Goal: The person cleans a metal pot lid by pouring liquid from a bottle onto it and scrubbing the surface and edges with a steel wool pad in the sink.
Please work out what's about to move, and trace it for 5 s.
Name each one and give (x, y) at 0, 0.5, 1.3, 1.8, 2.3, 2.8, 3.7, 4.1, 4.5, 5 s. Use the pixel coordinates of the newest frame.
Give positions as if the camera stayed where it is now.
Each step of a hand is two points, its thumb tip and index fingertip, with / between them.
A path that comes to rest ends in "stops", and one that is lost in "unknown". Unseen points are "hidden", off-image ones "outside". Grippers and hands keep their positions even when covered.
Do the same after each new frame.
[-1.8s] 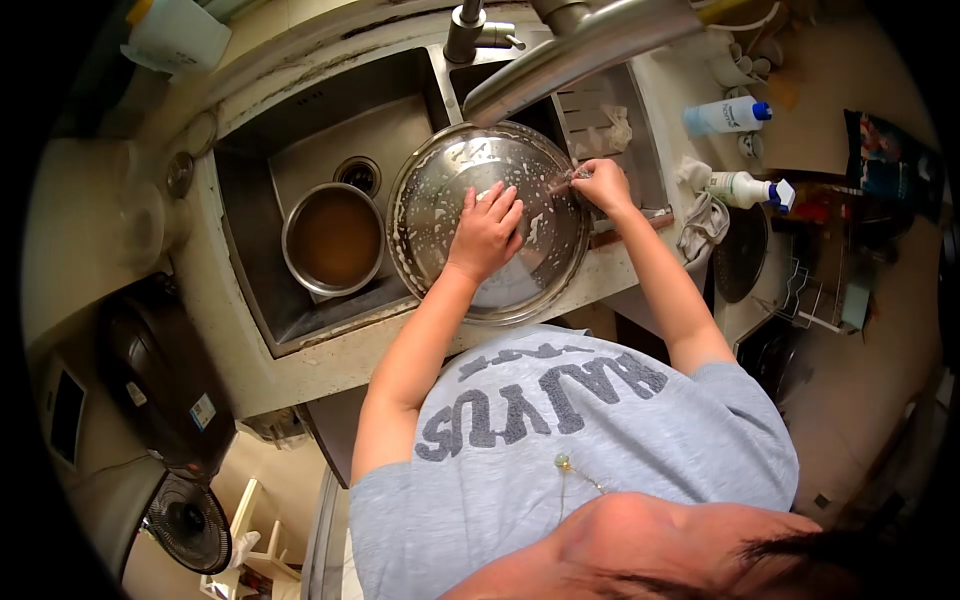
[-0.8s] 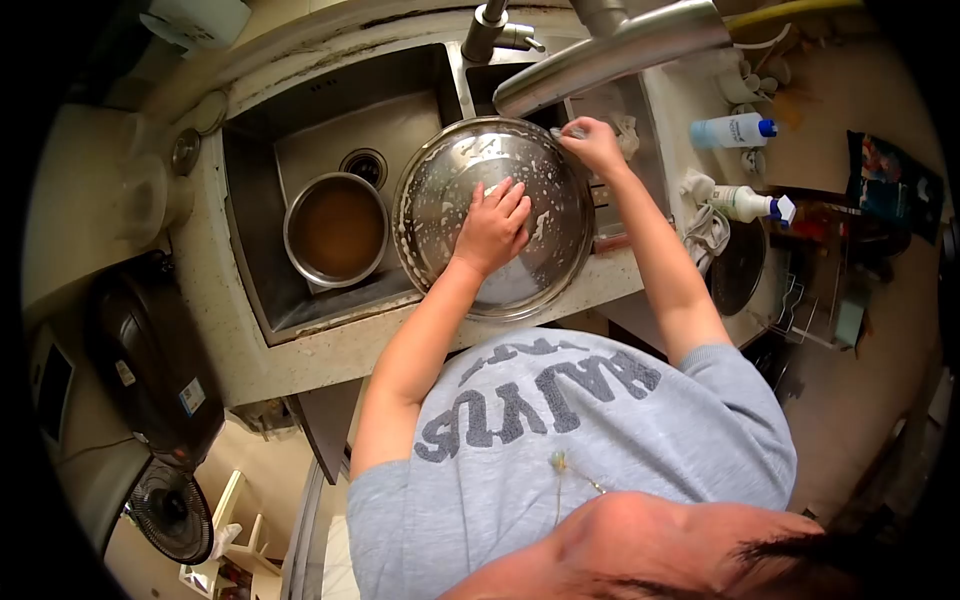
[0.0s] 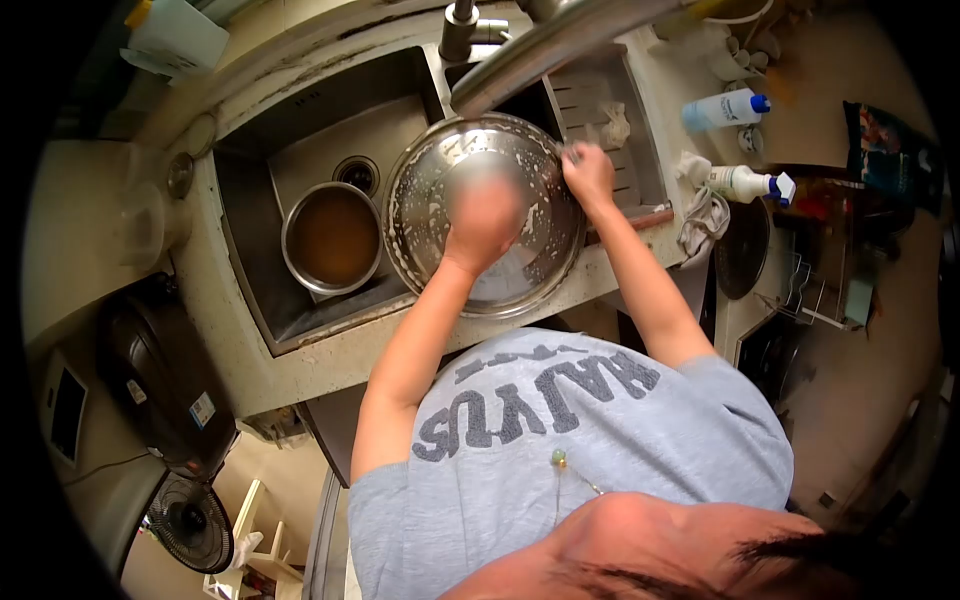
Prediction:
round metal pot lid with black knob: (486, 214) (530, 205) (534, 202) (526, 201) (524, 202) (521, 202) (525, 200) (524, 199) (527, 198) (538, 204)
steel wool pad: (570, 154) (632, 209) (607, 191) (584, 147) (570, 131) (575, 134) (593, 169) (589, 148) (559, 117) (595, 210)
left hand: (508, 208)/(512, 181) (556, 201)/(551, 172) (551, 216)/(545, 165) (549, 218)/(540, 182) (547, 209)/(541, 177) (545, 207)/(541, 175) (546, 207)/(541, 175) (546, 209)/(541, 176) (547, 206)/(541, 172) (556, 209)/(528, 194)
right hand: (564, 153)/(569, 156) (639, 180)/(636, 180) (600, 191)/(600, 186) (585, 156)/(582, 151) (581, 145)/(576, 139) (580, 145)/(568, 137) (601, 177)/(598, 167) (594, 158)/(587, 148) (562, 123)/(557, 113) (601, 184)/(599, 182)

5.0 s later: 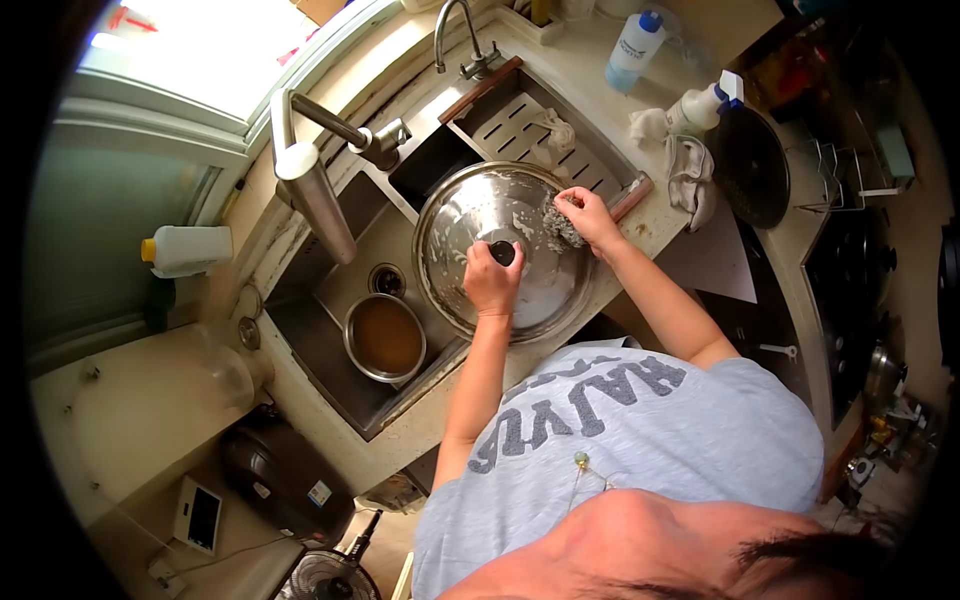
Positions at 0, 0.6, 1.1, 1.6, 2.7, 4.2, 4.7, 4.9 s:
round metal pot lid with black knob: (504, 250) (521, 254) (525, 249) (527, 247) (525, 254) (518, 266) (509, 267) (509, 264)
steel wool pad: (561, 226) (537, 212) (510, 187) (504, 181) (468, 174) (539, 193) (490, 180) (489, 180)
left hand: (522, 246)/(491, 247) (539, 217)/(525, 198) (503, 186)/(510, 171) (506, 174)/(504, 171) (501, 181)/(502, 181) (541, 197)/(542, 184) (526, 255)/(496, 225) (513, 246)/(496, 228)
right hand: (553, 202)/(554, 199) (567, 211)/(558, 207) (559, 246)/(559, 216) (560, 245)/(560, 214) (557, 247)/(554, 220) (556, 243)/(548, 220) (493, 210)/(483, 179) (502, 188)/(497, 181)

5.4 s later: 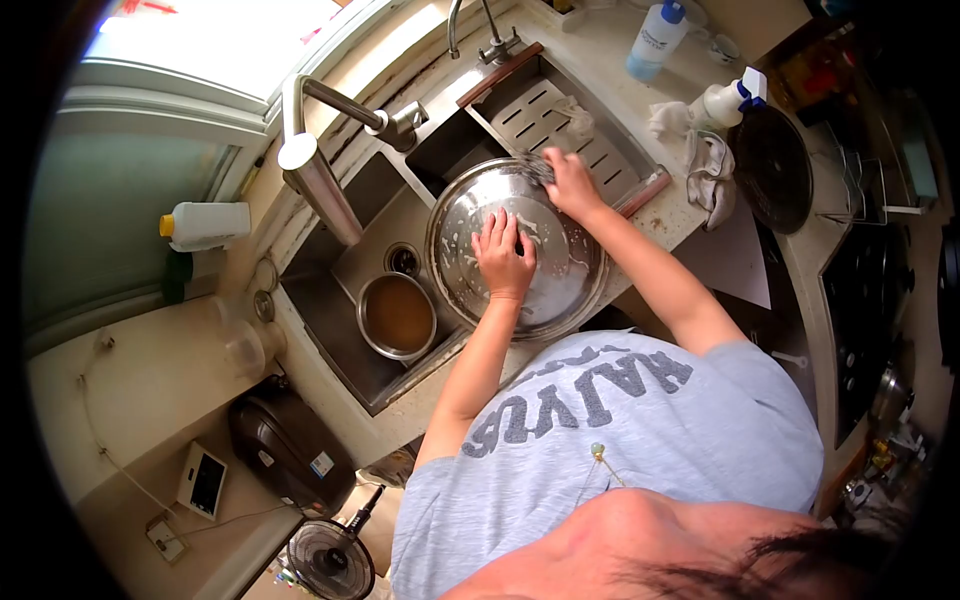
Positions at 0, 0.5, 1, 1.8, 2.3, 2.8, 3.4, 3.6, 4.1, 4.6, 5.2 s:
steel wool pad: (538, 169) (507, 161) (548, 172) (543, 168) (535, 163) (436, 216) (599, 234) (600, 224) (568, 182) (518, 159) (531, 163)
right hand: (546, 180)/(545, 156) (518, 171)/(517, 152) (556, 183)/(542, 167) (553, 171)/(532, 161) (553, 168)/(534, 161) (447, 218)/(433, 213) (591, 240)/(601, 217) (590, 234)/(598, 211) (561, 196)/(576, 184) (526, 180)/(539, 175) (525, 174)/(538, 163)

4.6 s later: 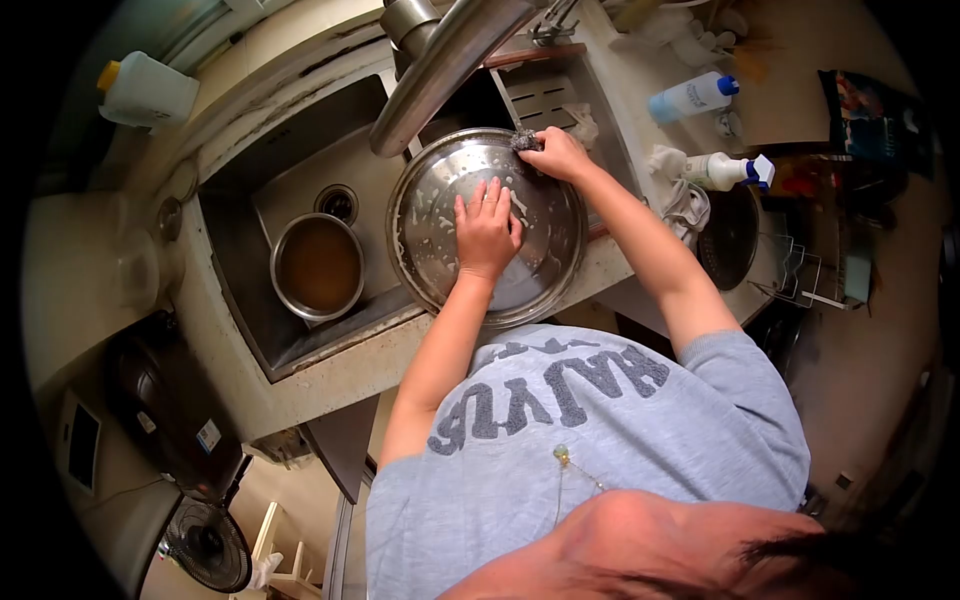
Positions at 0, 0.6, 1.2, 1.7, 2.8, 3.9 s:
round metal pot lid with black knob: (486, 226) (487, 227) (495, 230) (497, 211) (491, 202) (487, 204)
steel wool pad: (525, 141) (537, 151) (586, 283) (615, 200) (532, 126) (537, 230)
left hand: (509, 215)/(505, 190) (508, 214)/(504, 188) (468, 191)/(425, 163) (441, 258)/(419, 244) (502, 214)/(493, 180) (504, 212)/(492, 180)
right hand: (528, 164)/(537, 165) (528, 158)/(541, 153) (583, 272)/(579, 272) (618, 190)/(622, 191) (536, 137)/(550, 122) (547, 242)/(544, 227)

